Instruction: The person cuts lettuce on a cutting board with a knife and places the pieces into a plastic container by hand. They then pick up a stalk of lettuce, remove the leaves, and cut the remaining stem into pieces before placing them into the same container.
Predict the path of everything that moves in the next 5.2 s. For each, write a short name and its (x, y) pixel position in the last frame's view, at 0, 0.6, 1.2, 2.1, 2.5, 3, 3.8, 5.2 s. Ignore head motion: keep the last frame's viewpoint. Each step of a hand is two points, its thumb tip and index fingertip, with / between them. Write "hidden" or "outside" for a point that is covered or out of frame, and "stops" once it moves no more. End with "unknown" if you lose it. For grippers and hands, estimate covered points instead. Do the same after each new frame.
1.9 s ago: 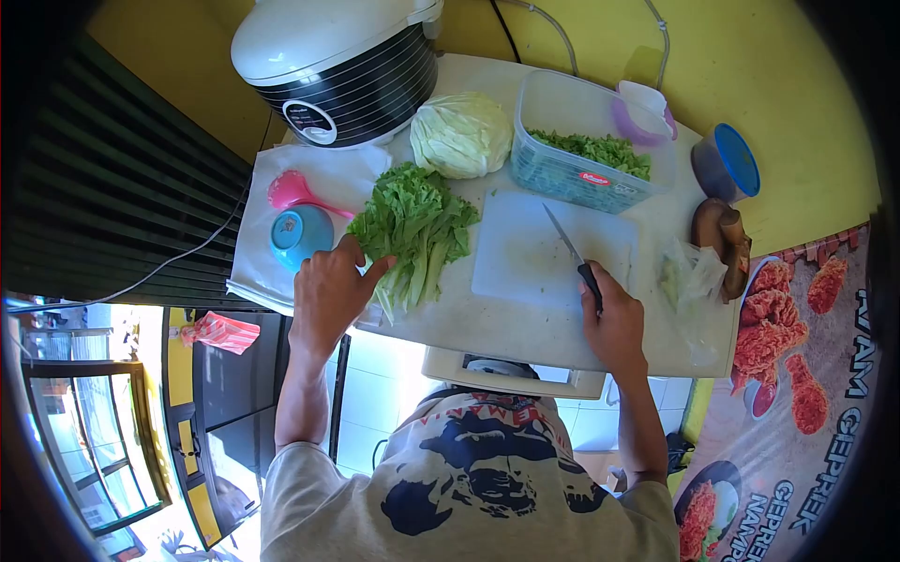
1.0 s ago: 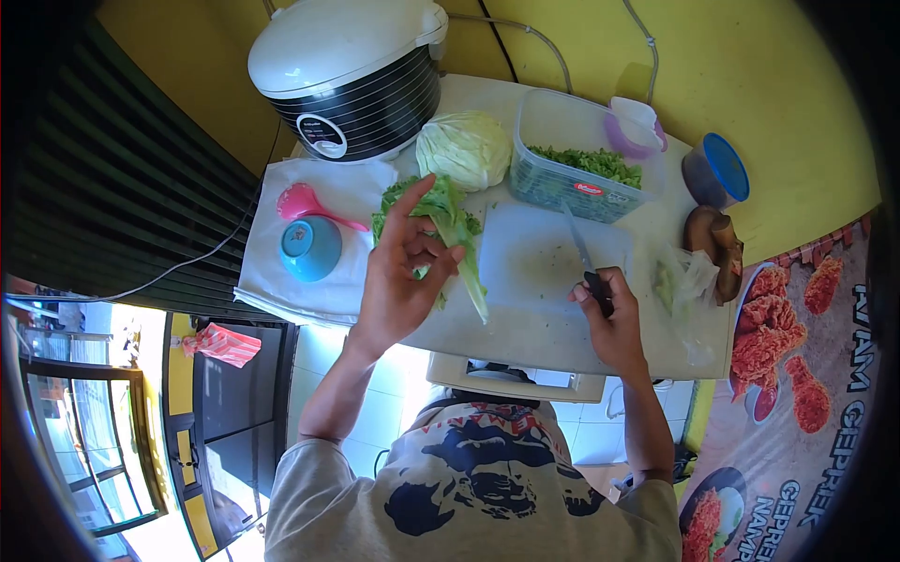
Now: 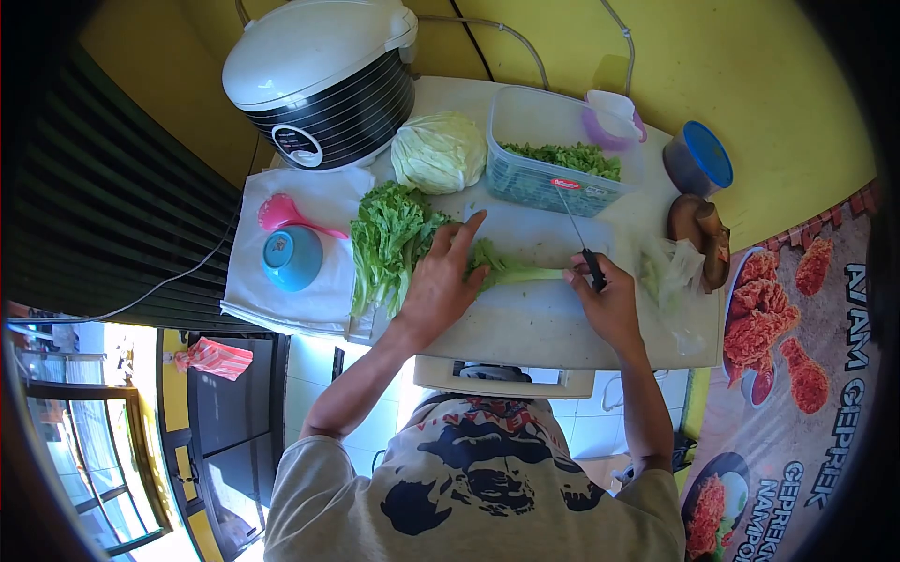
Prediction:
black-handled kitchen knife: (584, 246) (578, 265) (561, 241) (541, 279) (539, 274) (552, 290) (598, 254) (572, 225)
green lettuce leaf: (489, 267) (509, 266) (512, 272) (500, 260) (502, 261) (501, 265) (493, 265) (519, 269)
left hand: (482, 264)/(480, 210) (504, 279)/(513, 269) (518, 265)/(514, 257) (505, 248)/(496, 244) (507, 246)/(497, 242) (506, 248)/(497, 244) (501, 257)/(500, 248) (533, 272)/(527, 256)
right hand: (570, 273)/(574, 260) (579, 293)/(581, 267) (556, 267)/(567, 239) (555, 332)/(551, 284) (556, 325)/(546, 276) (567, 338)/(562, 295) (597, 275)/(599, 260) (543, 266)/(548, 259)

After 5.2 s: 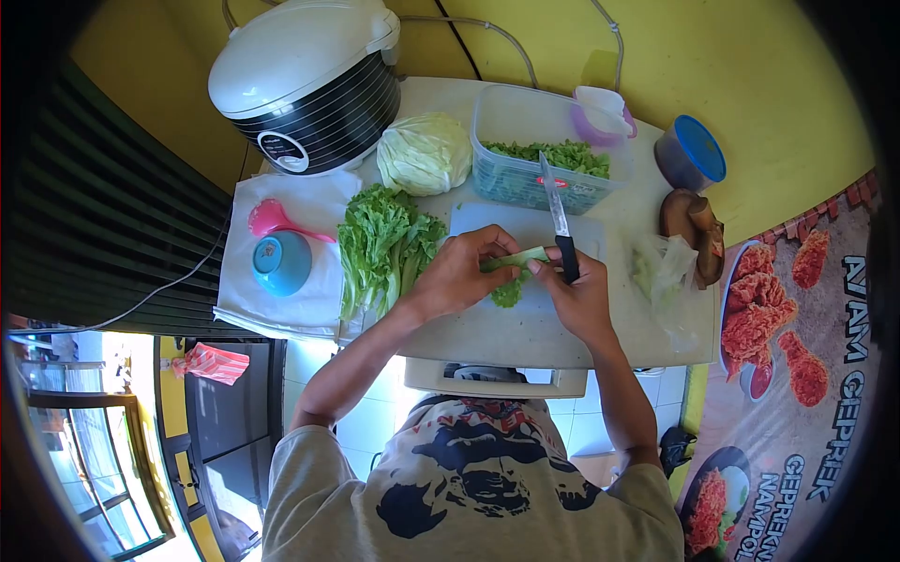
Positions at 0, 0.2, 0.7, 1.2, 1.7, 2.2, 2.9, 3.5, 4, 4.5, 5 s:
black-handled kitchen knife: (560, 223) (550, 227) (535, 278) (532, 273) (530, 269) (545, 268) (527, 283) (524, 278) (527, 278) (510, 282) (522, 293)
green lettuce leaf: (506, 270) (502, 263) (496, 255) (496, 255) (496, 256) (495, 261) (490, 264) (488, 262) (484, 261) (480, 267) (481, 268)
left hand: (521, 272)/(514, 256) (508, 262)/(501, 243) (495, 251)/(496, 243) (494, 251)/(498, 244) (492, 250)/(497, 244) (493, 251)/(496, 241) (485, 252)/(487, 248) (484, 252)/(487, 246) (483, 255)/(483, 240) (477, 262)/(475, 253) (474, 260)/(472, 252)
right hand: (530, 266)/(536, 259) (538, 259)/(545, 247) (547, 321)/(545, 276) (548, 319)/(543, 274) (547, 310)/(539, 265) (557, 310)/(554, 264) (547, 323)/(537, 284) (542, 323)/(535, 279) (543, 322)/(538, 278) (529, 324)/(520, 279) (543, 339)/(532, 294)

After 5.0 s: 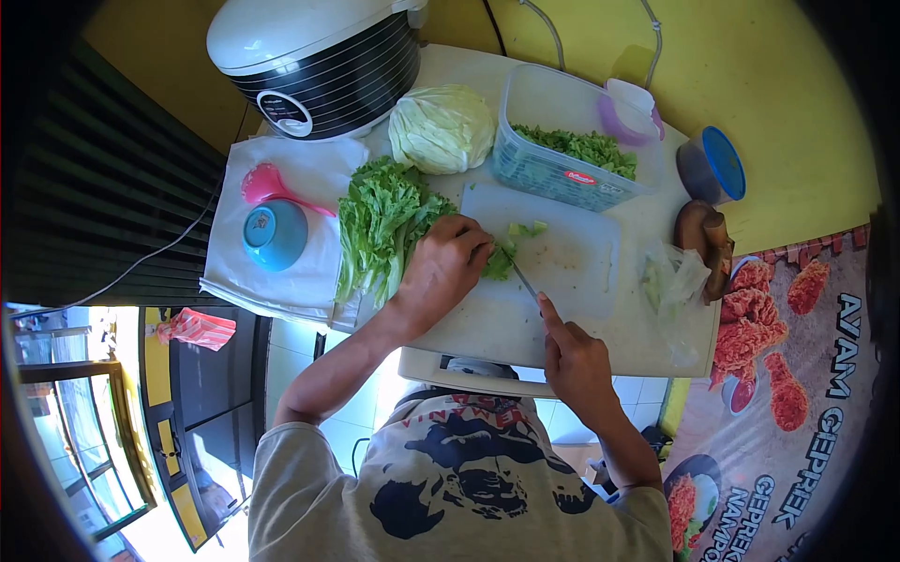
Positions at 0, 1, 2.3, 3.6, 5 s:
black-handled kitchen knife: (532, 289) (549, 281) (520, 262) (536, 256) (549, 284)
left hand: (485, 250)/(485, 241) (493, 245)/(498, 233) (487, 242)/(487, 236) (506, 235)/(509, 223) (509, 227)/(519, 204)
right hand: (547, 339)/(543, 293) (558, 328)/(562, 285) (529, 306)/(530, 259) (540, 303)/(546, 251) (558, 331)/(563, 284)

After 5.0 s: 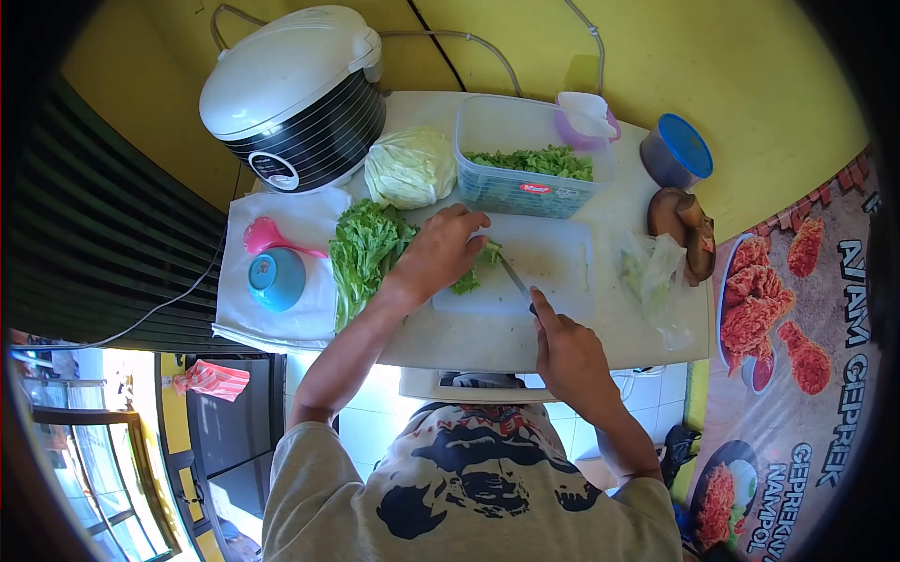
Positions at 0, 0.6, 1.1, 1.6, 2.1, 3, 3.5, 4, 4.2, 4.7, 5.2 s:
black-handled kitchen knife: (525, 291) (544, 267) (542, 264) (544, 266) (544, 267) (531, 253) (541, 245) (523, 244) (527, 248) (520, 283) (504, 297)
green lettuce leaf: (467, 274) hidden hidden (449, 274) (449, 274) (491, 283) (492, 279) (484, 268) (473, 265) (477, 263) (469, 261)
left hand: (481, 245)/(487, 223) (500, 255)/(512, 249) (490, 271)/(493, 265) (512, 176)/(524, 157) (490, 200)/(500, 178) (493, 285)/(495, 264) (477, 281)/(480, 249) (466, 258)/(472, 231) (467, 254)/(467, 231) (476, 291)/(481, 272) (480, 307)/(479, 274)
right hand: (541, 333)/(538, 288) (560, 305)/(556, 268) (557, 301)/(555, 264) (557, 303)/(556, 266) (557, 303)/(557, 267) (501, 289)/(506, 270) (524, 266)/(523, 273) (518, 269)/(520, 266) (528, 276)/(531, 247) (541, 324)/(534, 283) (521, 351)/(516, 297)

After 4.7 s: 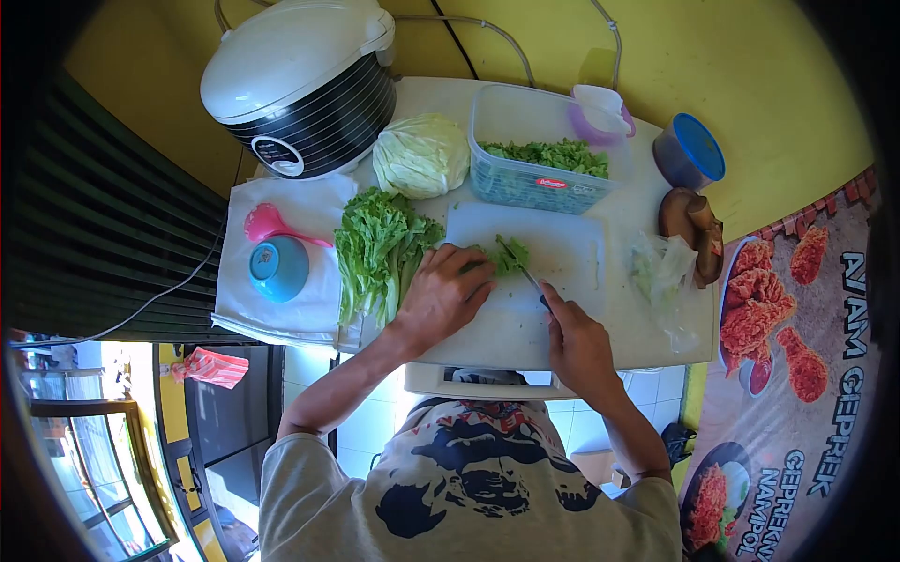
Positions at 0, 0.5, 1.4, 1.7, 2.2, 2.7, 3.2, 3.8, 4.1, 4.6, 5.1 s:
black-handled kitchen knife: (532, 280) (515, 293) (537, 286) (543, 285) (547, 261) (512, 232) (516, 277) (517, 281) (527, 272) (507, 290) (498, 281)
left hand: (486, 286)/(492, 267) (489, 302)/(489, 269) (468, 255)/(477, 235) (481, 260)/(484, 241) (508, 275)/(510, 263) (488, 254)/(482, 248) (484, 249)/(475, 243) (484, 248)/(473, 242) (481, 247)/(470, 240) (475, 253)/(465, 242) (472, 255)/(462, 243)
right hand: (551, 321)/(546, 280) (530, 349)/(527, 294) (546, 351)/(550, 292) (551, 347)/(556, 289) (540, 303)/(550, 260) (516, 259)/(522, 219) (531, 324)/(525, 276) (534, 338)/(529, 287) (537, 324)/(538, 273) (517, 340)/(520, 287) (512, 335)/(510, 279)

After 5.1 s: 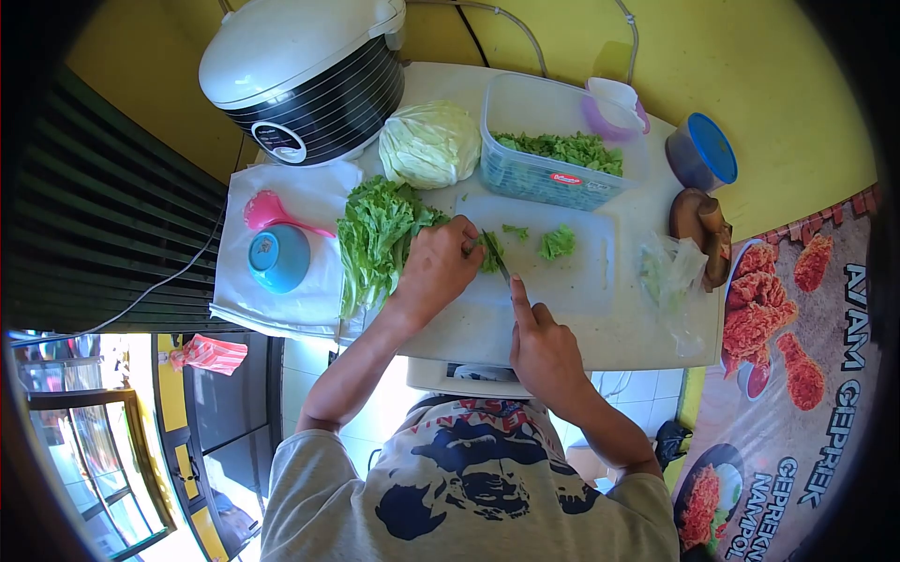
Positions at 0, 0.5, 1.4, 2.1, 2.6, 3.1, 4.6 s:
black-handled kitchen knife: (506, 277) (520, 281) (524, 277) (521, 282) (526, 281) (521, 281) (559, 261)
green lettuce leaf: (482, 251) (483, 253) (470, 253) (476, 252) (475, 251) (472, 252) (497, 234)
left hand: (480, 249)/(470, 237) (480, 251)/(470, 234) (478, 263)/(482, 240) (484, 267)/(478, 249) (472, 267)/(481, 252) (469, 279)/(479, 261) (498, 243)/(496, 233)
right hand: (518, 333)/(519, 275) (533, 339)/(534, 287) (543, 316)/(538, 279) (539, 325)/(533, 286) (543, 324)/(539, 282) (549, 315)/(533, 279) (571, 298)/(570, 263)

